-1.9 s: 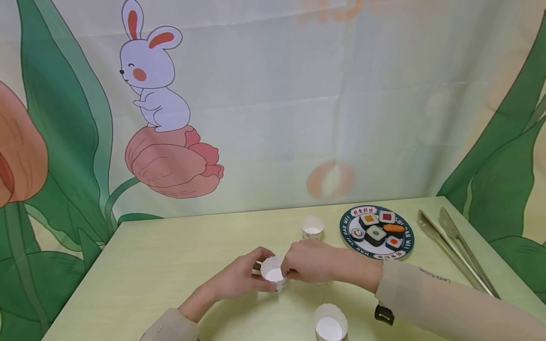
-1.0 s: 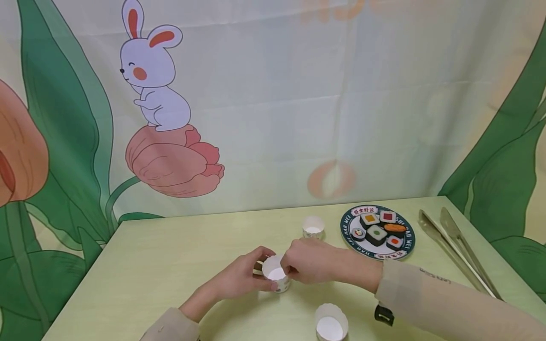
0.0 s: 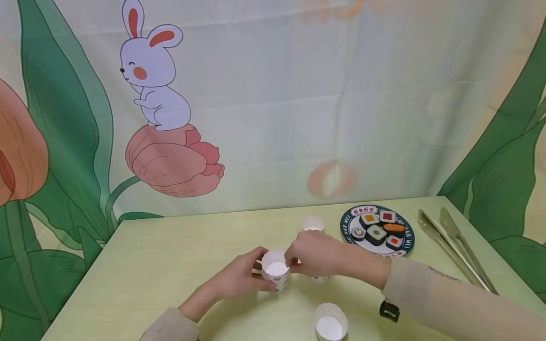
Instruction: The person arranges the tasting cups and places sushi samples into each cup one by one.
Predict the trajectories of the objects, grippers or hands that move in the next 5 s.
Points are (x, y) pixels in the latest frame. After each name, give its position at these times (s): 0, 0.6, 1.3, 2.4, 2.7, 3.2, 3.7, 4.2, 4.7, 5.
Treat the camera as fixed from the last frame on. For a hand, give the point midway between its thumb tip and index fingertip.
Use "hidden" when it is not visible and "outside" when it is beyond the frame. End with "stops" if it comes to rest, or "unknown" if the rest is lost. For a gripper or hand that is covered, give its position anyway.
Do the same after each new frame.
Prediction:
white patterned paper cup: (275, 265) (276, 250) (274, 233) (261, 230) stops
right hand: (283, 259) (282, 247) (277, 231) (266, 227) (266, 229) (268, 228) (263, 226) (266, 227) (270, 239) (271, 252)

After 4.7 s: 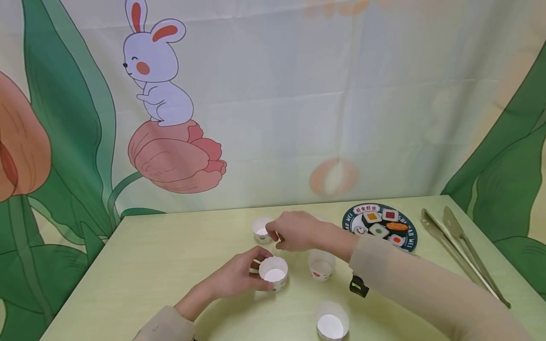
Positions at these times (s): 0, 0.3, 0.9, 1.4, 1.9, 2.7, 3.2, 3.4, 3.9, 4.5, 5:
white patterned paper cup: (274, 272) (273, 272) (272, 273) (271, 272) (269, 272) (267, 272) (266, 269) (267, 268) (266, 264) (269, 250) (271, 248)
left hand: (268, 261) (267, 262) (266, 262) (267, 262) (268, 262) (267, 263) (265, 263) (264, 263) (263, 263) (258, 266) (256, 276)
right hand: (272, 236) (273, 249) (279, 265) (278, 266) (278, 264) (277, 265) (275, 263) (275, 262) (275, 256) (276, 244) (276, 242)

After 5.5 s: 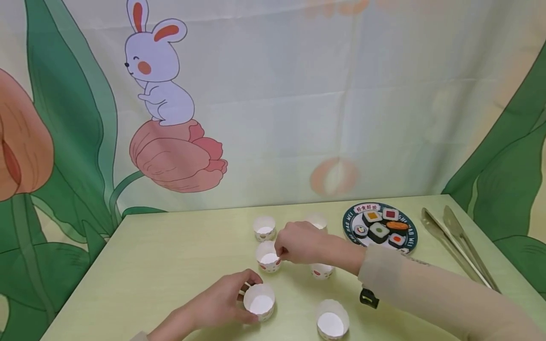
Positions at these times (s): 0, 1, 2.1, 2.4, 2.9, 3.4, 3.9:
white patterned paper cup: (269, 257) (258, 267) stops
white patterned paper cup: (259, 301) (249, 311) stops
left hand: (256, 288) (248, 295) (249, 285) (254, 270) (270, 245) (281, 230) (286, 219)
right hand: (275, 249) (265, 257) (274, 247) (281, 245) (303, 237) (325, 234) (345, 235)

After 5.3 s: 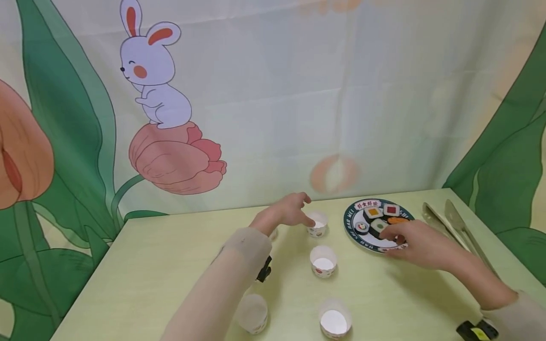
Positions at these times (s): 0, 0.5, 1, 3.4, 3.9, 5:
metal tongs: (463, 240) (463, 240) (463, 240) (469, 242) (462, 223) (458, 226)
right hand: (363, 239) (378, 228) (394, 222) (436, 231) (424, 214) (416, 218)

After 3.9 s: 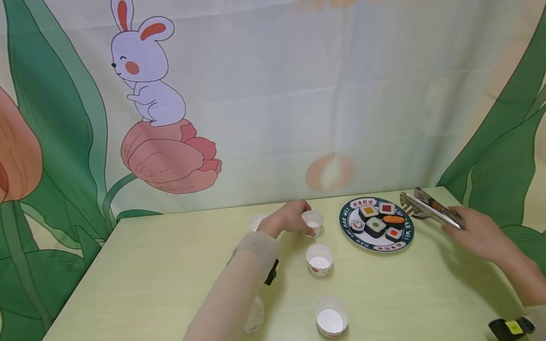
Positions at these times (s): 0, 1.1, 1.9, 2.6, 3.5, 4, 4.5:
metal tongs: (456, 222) (454, 224) (454, 224) (454, 225) (437, 216) (418, 214) (404, 213)
orange-topped seaweed sushi: (393, 222) (393, 222) (392, 221) (390, 220) (371, 208) (351, 210) (337, 210)
right hand: (418, 212) (411, 216) (411, 215) (410, 216) (397, 208) (378, 209) (364, 209)

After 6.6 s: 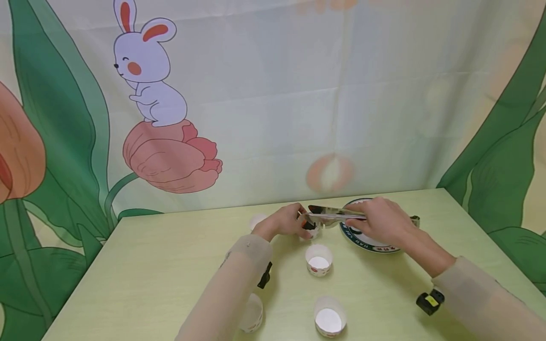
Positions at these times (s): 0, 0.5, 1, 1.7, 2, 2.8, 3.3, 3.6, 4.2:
metal tongs: (359, 217) (371, 215) (386, 215) (402, 215) (406, 215) (411, 214) (415, 216) (419, 219) (419, 220)
left hand: (299, 219) (299, 219) (297, 218) (299, 211) (300, 206) (308, 232) (310, 242) stops
right hand: (331, 211) (341, 209) (353, 209) (368, 209) (370, 209) (376, 208) (379, 211) stops

